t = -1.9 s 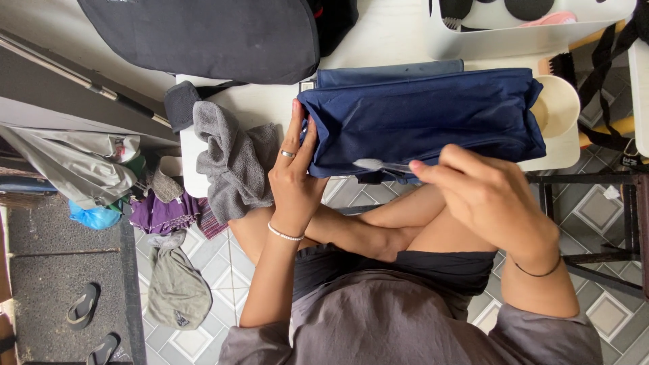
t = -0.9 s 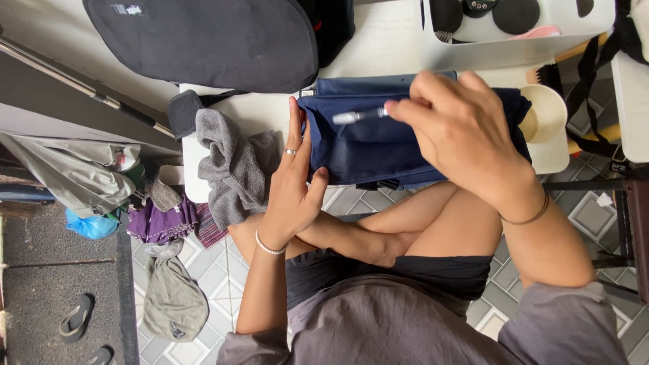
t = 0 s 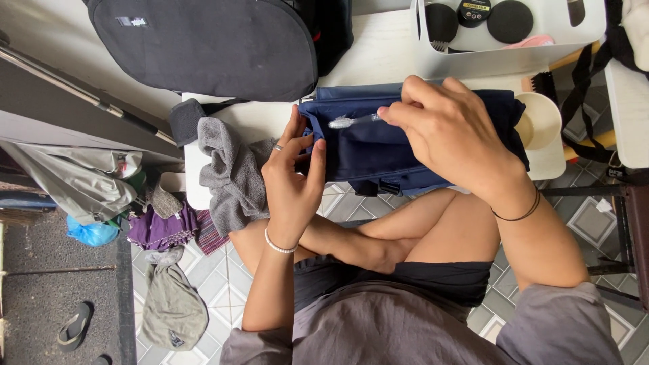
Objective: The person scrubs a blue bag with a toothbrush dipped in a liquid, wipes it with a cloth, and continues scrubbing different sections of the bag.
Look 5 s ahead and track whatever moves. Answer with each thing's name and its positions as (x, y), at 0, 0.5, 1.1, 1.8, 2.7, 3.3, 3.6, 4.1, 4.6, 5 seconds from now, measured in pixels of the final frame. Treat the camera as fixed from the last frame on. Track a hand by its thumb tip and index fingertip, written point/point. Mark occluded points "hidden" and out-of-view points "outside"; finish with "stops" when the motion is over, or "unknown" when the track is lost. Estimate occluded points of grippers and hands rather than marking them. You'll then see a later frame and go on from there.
navy blue fabric bag: (398, 142) (395, 143) (418, 131) (397, 132) (408, 122) (415, 122) (413, 121) (419, 120) (418, 119) (414, 117)
clear toothbrush: (373, 118) (372, 119) (488, 100) (538, 159) (542, 131) (533, 159) (527, 177) (568, 148) (520, 128) (525, 123)
left hand: (320, 144)/(318, 143) (309, 146)/(316, 152) (329, 143)/(298, 111) (435, 134)/(466, 131) (476, 171)/(474, 156) (491, 175)/(475, 100) (485, 178)/(478, 104) (491, 172)/(488, 113) (489, 176)/(483, 108) (485, 173)/(484, 105)
right hand: (394, 104)/(387, 113) (394, 102)/(386, 114) (511, 99)/(499, 94) (553, 176)/(539, 170) (539, 158)/(529, 147) (555, 165)/(543, 150) (547, 181)/(540, 172) (580, 156)/(575, 151) (538, 136)/(527, 135) (535, 126)/(535, 140)

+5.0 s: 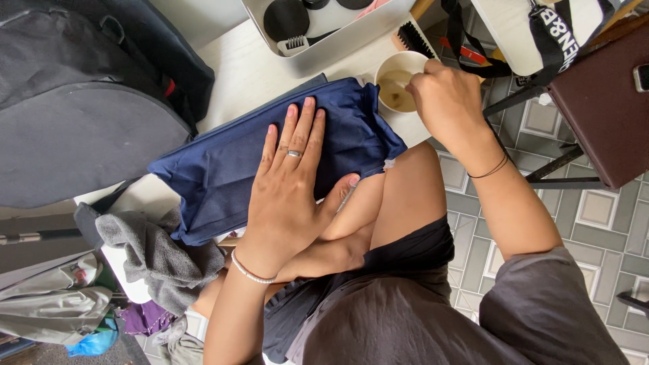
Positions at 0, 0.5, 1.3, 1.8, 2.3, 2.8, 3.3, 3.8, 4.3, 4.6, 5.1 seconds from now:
clear toothbrush: (406, 86) (439, 76) (412, 152) (406, 157) (381, 159) (376, 158) (361, 165) (366, 152) (418, 141) (420, 144) (389, 117)
left hand: (356, 178)/(322, 114) (349, 177)/(320, 111) (352, 177)/(322, 111) (346, 183)/(322, 111) (347, 186)/(322, 112) (349, 184)/(321, 112) (351, 182)/(322, 112) (351, 180)/(320, 110) (353, 163)/(321, 105) (358, 166)/(317, 100) (358, 167)/(316, 99)
right hand: (415, 86)/(422, 97) (452, 77)/(452, 95) (423, 151)/(416, 144) (417, 156)/(409, 147) (398, 155)/(393, 147) (387, 154)/(385, 147) (373, 160)/(370, 158) (385, 142)/(381, 135) (430, 139)/(425, 132) (432, 139)/(426, 133) (405, 120)/(402, 113)

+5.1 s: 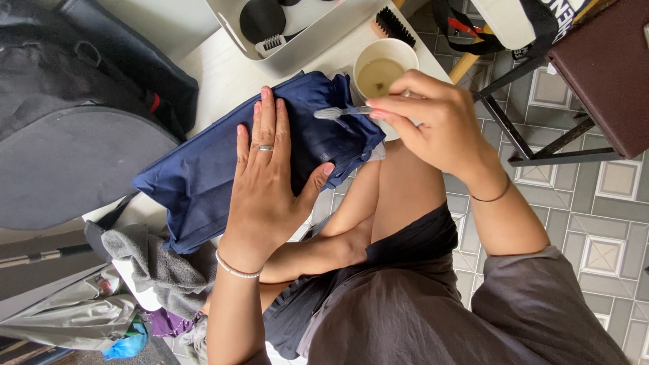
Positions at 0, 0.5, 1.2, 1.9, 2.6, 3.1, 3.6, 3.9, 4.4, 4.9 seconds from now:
navy blue fabric bag: (233, 162) (231, 166) (226, 167) (227, 168) (250, 165) (237, 174) (229, 195) (226, 193) (232, 185) (231, 185)
clear toothbrush: (360, 111) (349, 106) (348, 89) (348, 89) (287, 107) (281, 98) (177, 163) (162, 162) (190, 152) (192, 168)
left hand: (331, 165)/(281, 101) (332, 169)/(281, 106) (330, 170)/(279, 105) (329, 171)/(278, 107) (247, 207)/(143, 177) (240, 208)/(126, 184) (196, 222)/(110, 195) (201, 220)/(114, 192) (200, 219)/(116, 186) (202, 213)/(112, 188)
right hand: (377, 112)/(373, 106) (370, 101)/(360, 106) (366, 87)/(358, 85) (360, 89)/(355, 87) (295, 94)/(298, 96) (290, 92)/(288, 88) (187, 154)/(187, 153) (165, 148)/(173, 149) (193, 140)/(196, 139) (190, 151)/(188, 153)

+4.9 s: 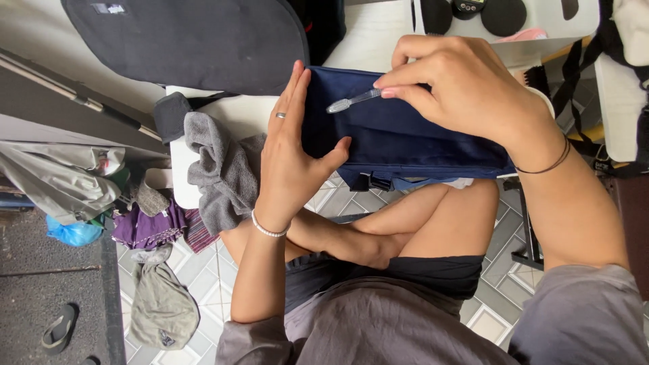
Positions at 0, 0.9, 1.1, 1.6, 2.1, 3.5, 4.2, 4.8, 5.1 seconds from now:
navy blue fabric bag: (404, 127) (404, 127) (403, 128) (400, 128) (407, 128) (416, 121) (416, 119) (411, 126) (414, 127)
clear toothbrush: (371, 94) (372, 73) (364, 71) (365, 80) (389, 76) (522, 123) (465, 86) (415, 79) (450, 82)
left hand: (347, 138)/(306, 70) (348, 140)/(310, 67) (348, 140)/(311, 66) (349, 138)/(309, 65) (349, 146)/(310, 66) (358, 140)/(319, 60) (360, 141)/(318, 61) (357, 146)/(313, 68) (356, 148)/(313, 68)
right hand: (384, 78)/(378, 80) (388, 69)/(386, 72) (381, 67)/(381, 71) (380, 82)/(382, 85) (401, 71)/(399, 77) (546, 128)/(534, 130) (490, 82)/(480, 86) (438, 74)/(434, 79) (466, 80)/(459, 81)

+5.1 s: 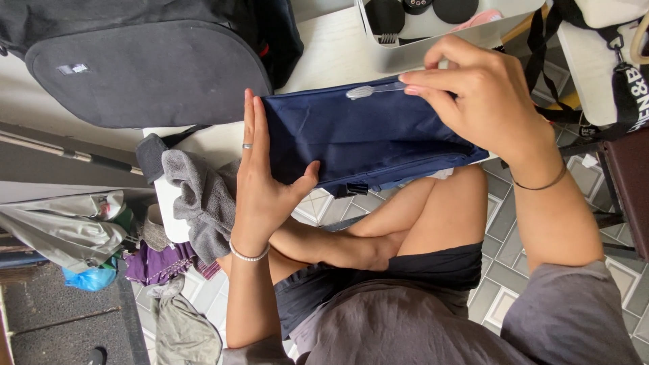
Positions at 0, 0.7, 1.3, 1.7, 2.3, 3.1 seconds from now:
navy blue fabric bag: (367, 135) (363, 146) (359, 148) (359, 147) (360, 144) (354, 146)
clear toothbrush: (393, 86) (320, 97) (302, 96) (319, 114) (325, 115) (315, 106)
left hand: (317, 164)/(256, 98) (316, 165)/(253, 101) (313, 166)/(252, 102) (314, 166)/(248, 98) (314, 166)/(246, 97) (265, 162)/(266, 167)
right hand: (408, 82)/(402, 84) (335, 91)/(335, 90) (314, 93)/(318, 93) (325, 100)/(329, 102) (333, 104)/(333, 105) (325, 99)/(331, 103)

